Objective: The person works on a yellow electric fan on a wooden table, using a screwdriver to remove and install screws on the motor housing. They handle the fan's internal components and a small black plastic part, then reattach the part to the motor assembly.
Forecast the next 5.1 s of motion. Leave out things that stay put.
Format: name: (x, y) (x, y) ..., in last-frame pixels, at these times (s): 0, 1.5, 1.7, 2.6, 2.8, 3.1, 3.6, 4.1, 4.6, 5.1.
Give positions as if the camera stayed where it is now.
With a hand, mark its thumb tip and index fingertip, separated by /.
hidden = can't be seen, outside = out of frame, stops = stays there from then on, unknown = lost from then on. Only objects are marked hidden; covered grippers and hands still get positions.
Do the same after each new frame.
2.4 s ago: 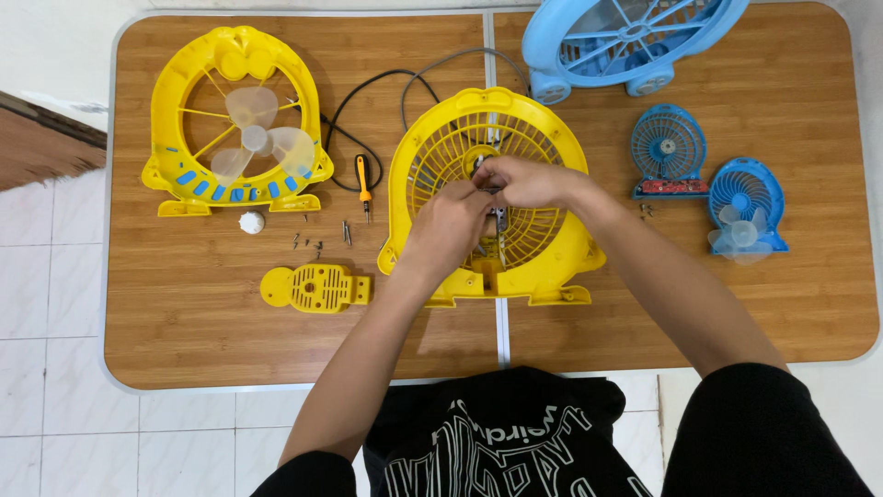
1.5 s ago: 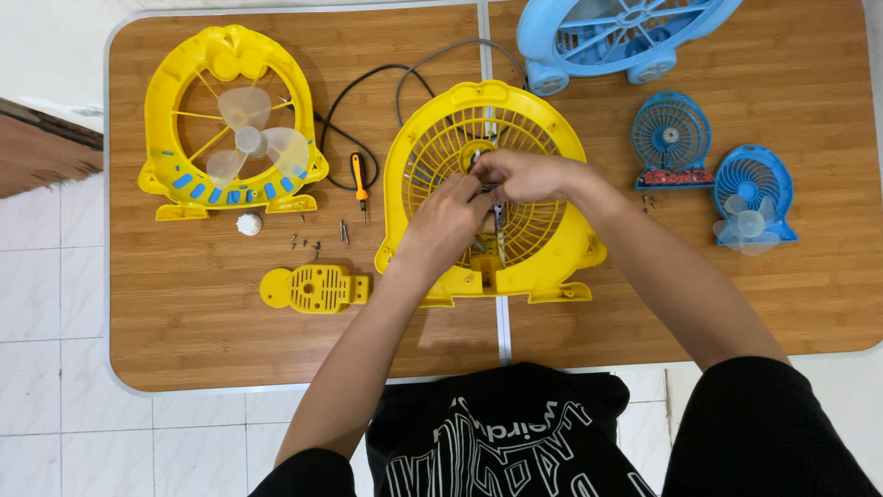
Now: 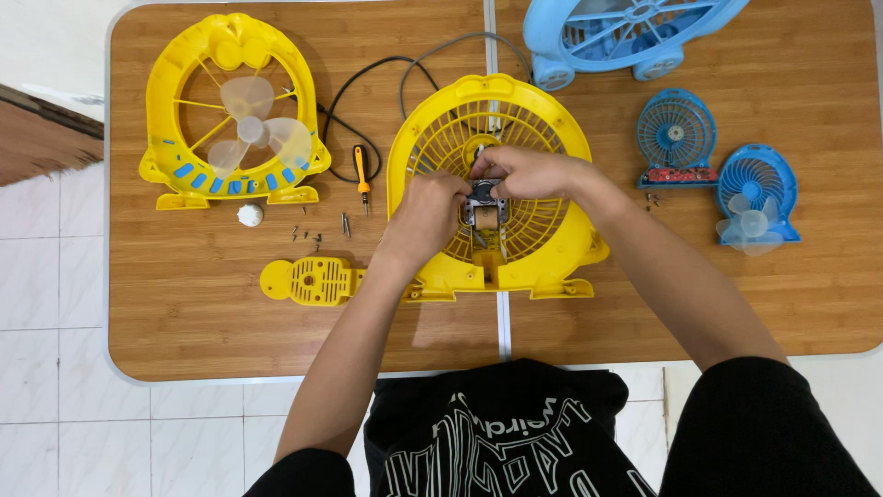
orange and black screwdriver: (362, 170) hidden (354, 160) (395, 146) (448, 169) (455, 180) (460, 183) (474, 183) stops
left hand: (461, 197)/(466, 191) (369, 157)/(364, 153) (375, 174)/(362, 165) (413, 166)/(385, 107) (460, 182)/(441, 136) (464, 190)/(450, 156) (467, 191)/(455, 160) (479, 199)/(473, 169) (464, 201)/(481, 178) (473, 195)/(473, 172)

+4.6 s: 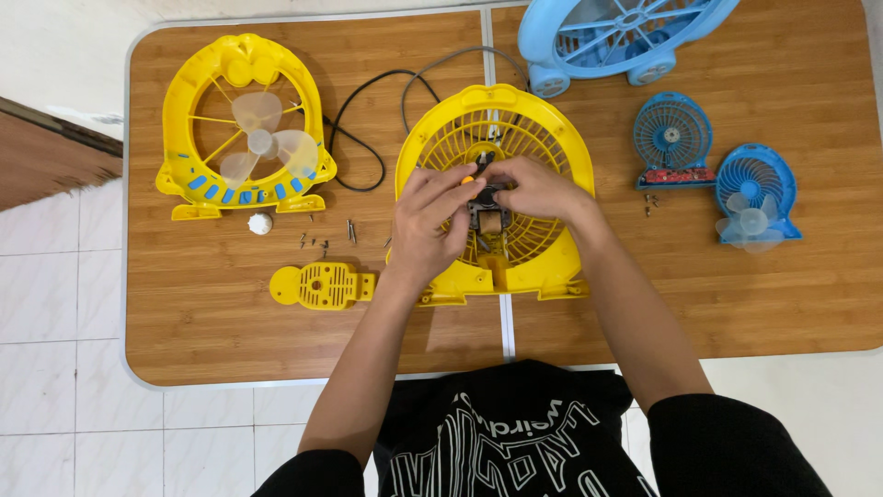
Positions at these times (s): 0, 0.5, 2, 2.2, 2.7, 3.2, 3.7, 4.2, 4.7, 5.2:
left hand: (465, 203)/(480, 180) (473, 198)/(472, 174) (485, 197)/(480, 174) (473, 198)/(481, 175) (469, 197)/(473, 178) (480, 201)/(460, 180) (480, 199)/(472, 179) (467, 195)/(468, 176) (477, 186)/(461, 164) (472, 188)/(467, 161)
right hand: (497, 200)/(480, 185) (495, 197)/(481, 183) (494, 196)/(479, 182) (497, 198)/(483, 186) (500, 199)/(480, 182) (499, 197)/(481, 185) (498, 198)/(483, 186) (499, 196)/(481, 184) (496, 181)/(480, 164) (474, 191)/(470, 177)

